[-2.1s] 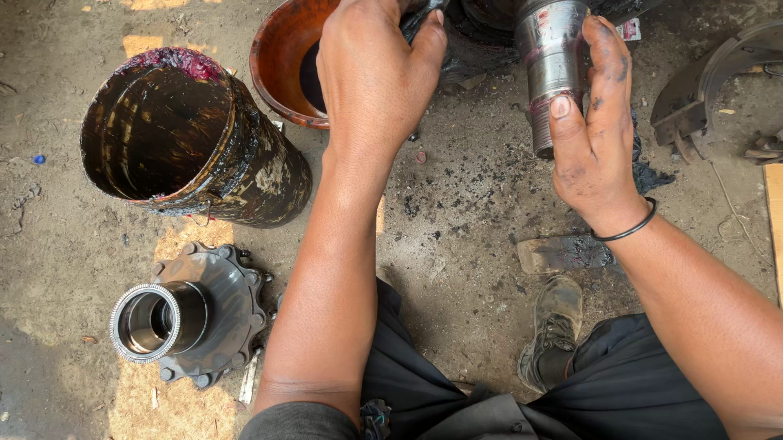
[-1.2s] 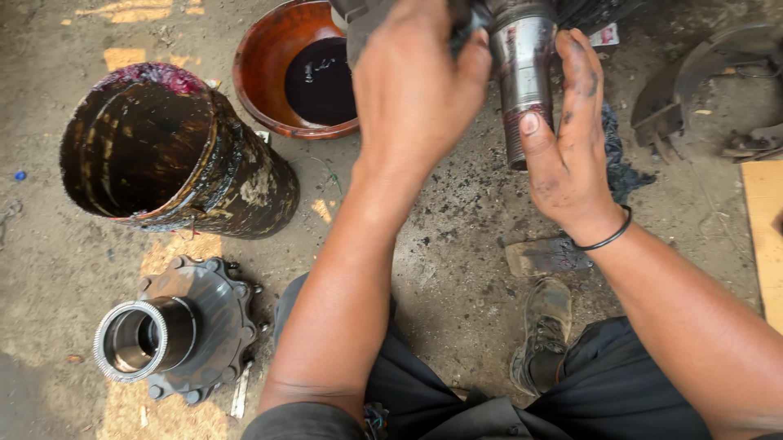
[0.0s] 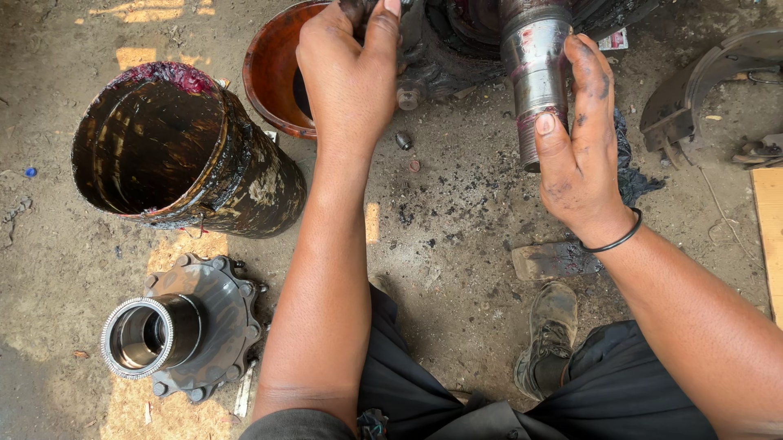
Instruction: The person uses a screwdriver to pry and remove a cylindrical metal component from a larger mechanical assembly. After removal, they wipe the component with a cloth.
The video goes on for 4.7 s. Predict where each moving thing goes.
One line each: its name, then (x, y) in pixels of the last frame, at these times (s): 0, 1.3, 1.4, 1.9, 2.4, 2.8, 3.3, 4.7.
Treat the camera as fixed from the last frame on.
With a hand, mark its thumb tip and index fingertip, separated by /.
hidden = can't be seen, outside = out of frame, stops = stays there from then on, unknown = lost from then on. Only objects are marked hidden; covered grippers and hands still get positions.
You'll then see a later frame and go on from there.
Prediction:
black-handled screwdriver: (394, 4) (412, 0) (414, 2) (432, 4) (439, 3) (438, 3) (436, 3) (442, 52)
left hand: (389, 1)/(392, 14) (405, 13)/(409, 16) (407, 4)/(416, 14) (421, 17)/(430, 20) (427, 15)/(435, 24) (423, 15)/(436, 26) (415, 9)/(430, 20) (437, 58)/(443, 79)

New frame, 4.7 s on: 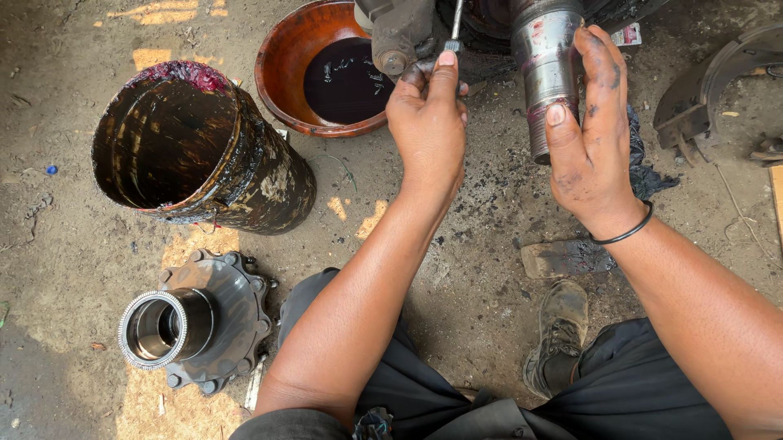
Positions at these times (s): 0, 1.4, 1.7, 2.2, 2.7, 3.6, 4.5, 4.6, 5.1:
black-handled screwdriver: (451, 46) (461, 19) (454, 48) (442, 66) outside (373, 24) (374, 19) (369, 20) (408, 31)
left hand: (446, 53)/(452, 74) (456, 29)/(462, 50) (452, 57)/(454, 75) (439, 77)/(442, 95) (355, 21)/(360, 32) (375, 32)/(359, 28) (376, 35)/(356, 20) (373, 32)/(352, 25) (409, 43)/(395, 30)

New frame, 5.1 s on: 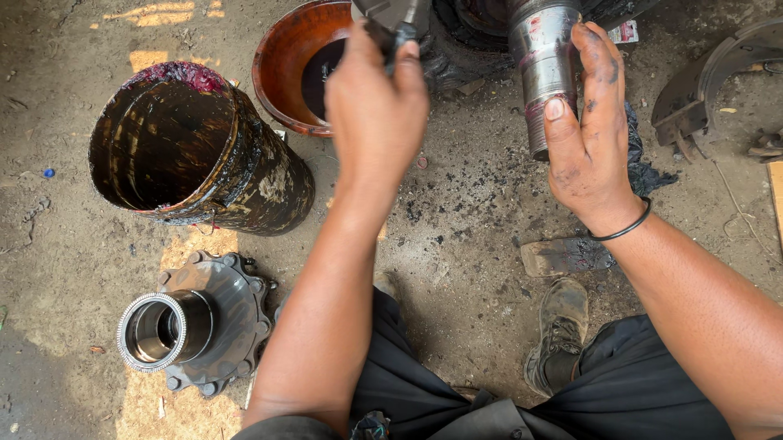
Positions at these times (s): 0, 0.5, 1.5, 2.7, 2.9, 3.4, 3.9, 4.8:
black-handled screwdriver: (405, 33) (387, 67) (387, 91) (390, 106) (368, 105) (399, 96) (383, 97) (415, 138)
left hand: (406, 45)/(392, 32) (389, 77)/(382, 74) (388, 102)/(374, 95) (390, 120)/(376, 120) (374, 110)/(359, 110) (399, 109)/(381, 103) (391, 102)/(367, 100) (435, 135)/(433, 162)

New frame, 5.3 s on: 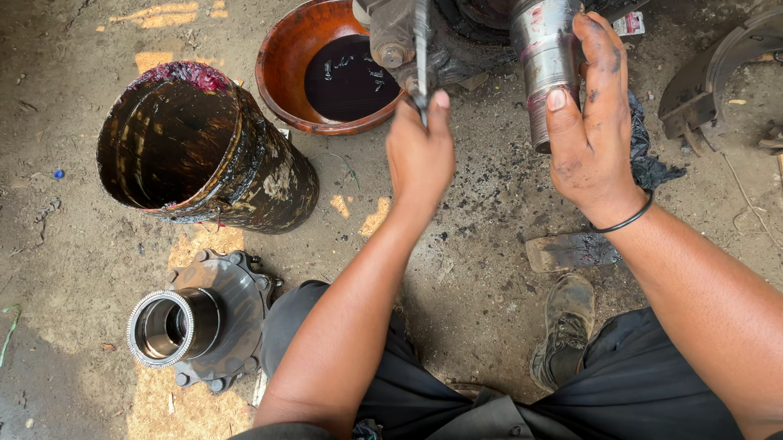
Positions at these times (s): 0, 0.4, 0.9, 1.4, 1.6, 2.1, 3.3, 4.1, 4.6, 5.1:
black-handled screwdriver: (422, 100) (427, 121) (420, 106) (404, 95) (427, 118) (400, 78) (490, 61) hidden hidden hidden
left hand: (441, 95)/(434, 120) (447, 122)/(442, 141) (441, 101)/(437, 133) (426, 87)/(426, 120) (449, 113)/(443, 142) (424, 63)/(426, 91) (496, 82)/(494, 65) (630, 115)/(620, 55) (601, 118)/(626, 60) (591, 117)/(623, 60)
right hand: (556, 101)/(581, 38) (556, 100)/(580, 37) (555, 99)/(583, 34) (552, 98)/(578, 35) (553, 99)/(577, 39) (548, 98)/(572, 35) (544, 104)/(586, 14) outside outside outside

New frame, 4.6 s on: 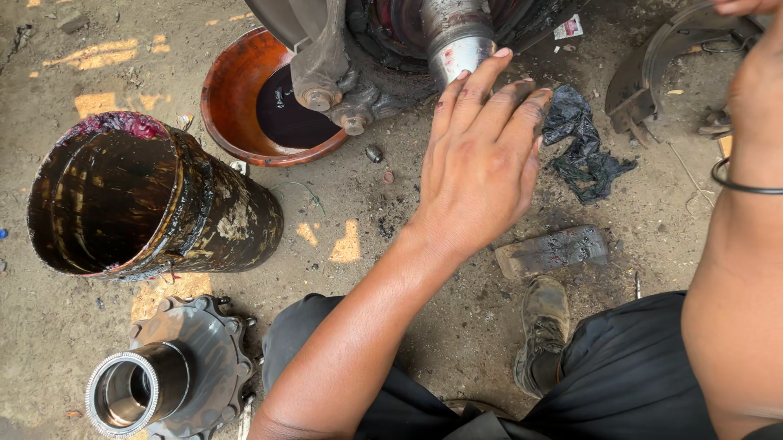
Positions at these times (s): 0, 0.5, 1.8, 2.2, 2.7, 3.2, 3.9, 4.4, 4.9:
black-handled screwdriver: hidden hidden hidden hidden (763, 39) (750, 32) (730, 20) (596, 30) (717, 27)
left hand: (530, 143)/(542, 89) (521, 142)/(540, 88) (517, 137)/(539, 89) stops
right hand: (761, 11)/outside (778, 6)/(736, 3) outside/(740, 23) (774, 3)/(721, 8) (719, 16)/outside (712, 14)/outside (678, 16)/(668, 5) (606, 41)/(610, 32) (675, 9)/(660, 13)

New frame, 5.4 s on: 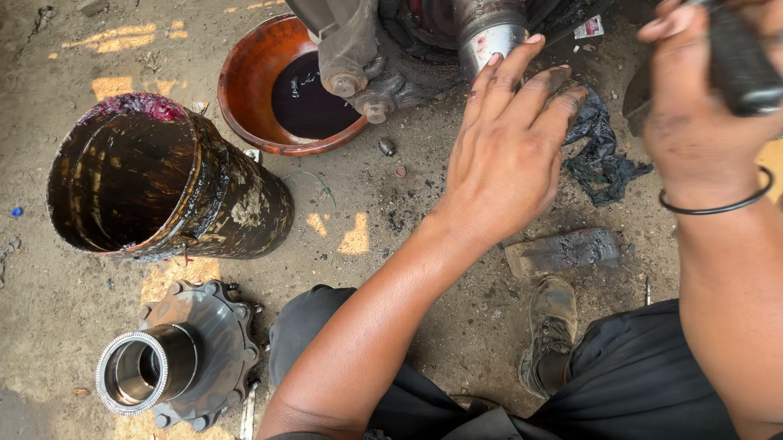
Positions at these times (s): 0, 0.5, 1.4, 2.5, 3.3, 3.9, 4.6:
left hand: (550, 129)/(574, 90) (548, 132)/(574, 91) (543, 133)/(572, 92) (534, 135)/(565, 91) stops
right hand: (678, 30)/(674, 17) (739, 24)/(708, 27) outside/(744, 32) outside/(747, 43) outside/(756, 37) (777, 29)/(738, 33) (752, 22)/(732, 22)

